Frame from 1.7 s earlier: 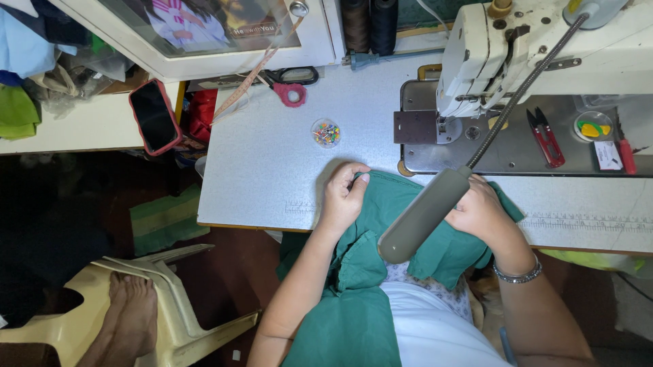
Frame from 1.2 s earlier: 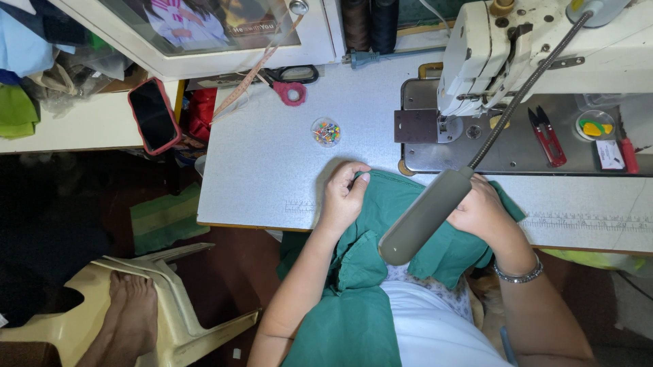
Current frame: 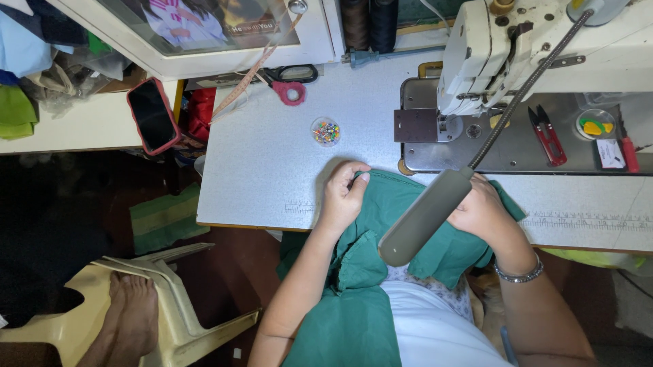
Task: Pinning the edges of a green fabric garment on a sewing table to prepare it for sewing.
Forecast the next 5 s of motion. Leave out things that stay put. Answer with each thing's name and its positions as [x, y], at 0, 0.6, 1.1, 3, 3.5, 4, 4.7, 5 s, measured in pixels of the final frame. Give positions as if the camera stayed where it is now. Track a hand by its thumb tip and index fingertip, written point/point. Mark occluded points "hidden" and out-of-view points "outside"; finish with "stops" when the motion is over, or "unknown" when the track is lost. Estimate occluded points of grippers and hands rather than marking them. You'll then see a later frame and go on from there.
green fabric garment: [372, 250] [372, 250] [373, 251] [378, 250] [379, 250] [378, 251] [374, 263] [367, 275]
left hand: [367, 174]/[371, 168] [367, 173]/[371, 168] [369, 174]/[372, 168] [371, 174]/[374, 168] [373, 176]/[373, 170] [373, 175]/[373, 169] [374, 194]/[375, 192] [374, 216]/[377, 217]

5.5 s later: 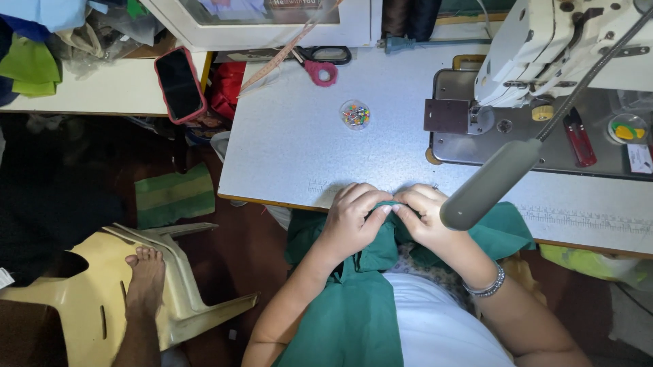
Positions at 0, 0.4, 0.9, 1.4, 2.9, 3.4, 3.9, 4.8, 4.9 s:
green fabric garment: [373, 260] [374, 261] [366, 267] [356, 271] [360, 268] [361, 255] [360, 257] [359, 265] [359, 266]
left hand: [388, 203]/[393, 199] [374, 193]/[379, 192] [341, 204]/[344, 207] [318, 204]/[318, 204] [315, 197]/[315, 195] [319, 199]/[318, 198] stops
right hand: [392, 203]/[391, 202] [408, 220]/[410, 194] [424, 226]/[428, 219] [414, 226]/[414, 225] [423, 265]/[414, 261] [461, 230]/[454, 216] [442, 225]/[439, 221] [423, 243]/[424, 242] [424, 240]/[428, 241]

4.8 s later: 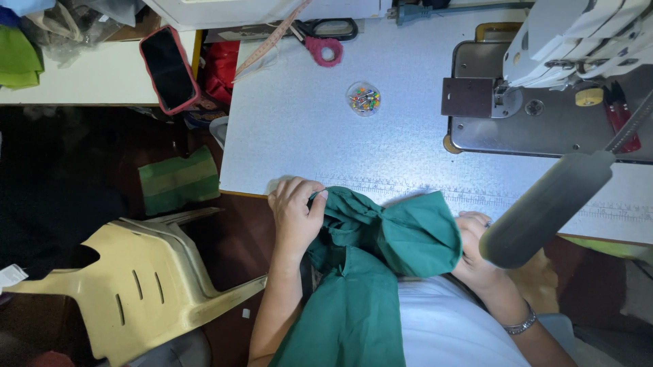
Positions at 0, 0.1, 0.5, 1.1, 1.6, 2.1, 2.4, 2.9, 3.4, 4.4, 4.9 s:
right hand: [436, 238]/[438, 237] [438, 236]/[442, 237] [440, 241]/[443, 247] [450, 242]/[448, 245] [456, 242]/[455, 244] [455, 237]/[456, 238] [454, 220]/[455, 222] [445, 229]/[448, 229] [433, 244]/[434, 242] [453, 205]/[458, 209] [455, 206]/[460, 210]

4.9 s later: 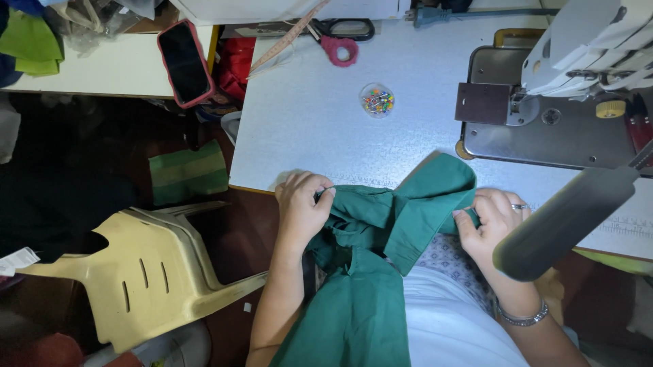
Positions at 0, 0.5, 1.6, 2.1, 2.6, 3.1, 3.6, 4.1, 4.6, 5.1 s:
green fabric garment: [372, 257] [373, 257] [366, 271] [365, 269] [364, 270] [369, 260] [364, 251] [365, 252] [363, 251] [358, 267]
sewing pin: hidden hidden hidden hidden hidden hidden hidden hidden [382, 98] [393, 214]
left hand: [332, 192]/[331, 189] [330, 191]/[329, 188] [335, 189]/[334, 190] [331, 191]/[332, 186] [337, 197]/[334, 183] [363, 186]/[368, 180] [372, 177]/[379, 170] stops
right hand: [465, 212]/[470, 216] [461, 211]/[467, 216] [398, 207]/[400, 196] [346, 191]/[348, 186] [344, 191]/[350, 190] [375, 188]/[381, 186] [381, 102]/[381, 94] [376, 99]/[381, 95] [391, 97]/[393, 100] [402, 217]/[408, 223]

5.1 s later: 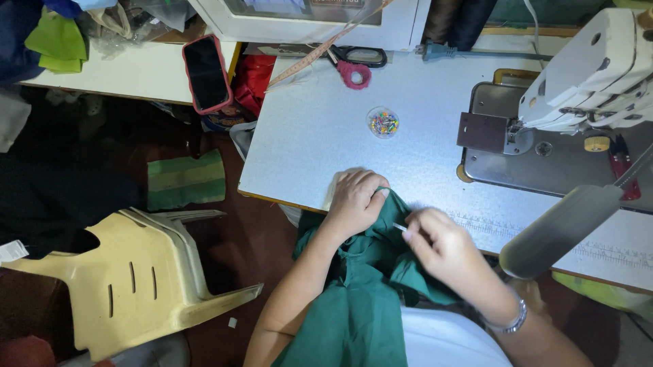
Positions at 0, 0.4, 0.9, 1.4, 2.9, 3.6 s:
sewing pin: [401, 227] [401, 223] [408, 216] hidden hidden hidden
right hand: [410, 231]/[415, 237] [405, 225]/[412, 232] [407, 215]/[413, 225] [404, 214]/[409, 223] [391, 207]/[401, 213] [390, 194]/[395, 197]

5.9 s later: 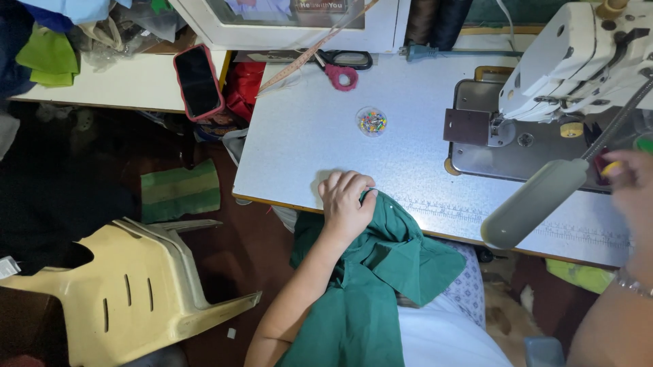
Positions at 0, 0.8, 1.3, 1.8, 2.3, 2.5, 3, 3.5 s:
yellow tailor's chalk: [610, 168] [370, 184] [372, 186] [372, 190] [372, 184] [376, 180] [382, 171] [372, 193]
left hand: [373, 194]/[371, 188] [365, 194]/[361, 185] [365, 197]/[360, 180] [364, 198]/[359, 180] [370, 204]/[359, 181] [369, 206]/[360, 181] [369, 205]/[363, 184] [367, 204]/[361, 188]
right hand: [614, 169]/[607, 155] [368, 188]/[368, 185] [378, 189]/[378, 191] [374, 194]/[376, 193] [368, 195]/[374, 194] [372, 200]/[374, 202] [387, 174]/[381, 175] [370, 196]/[376, 198]

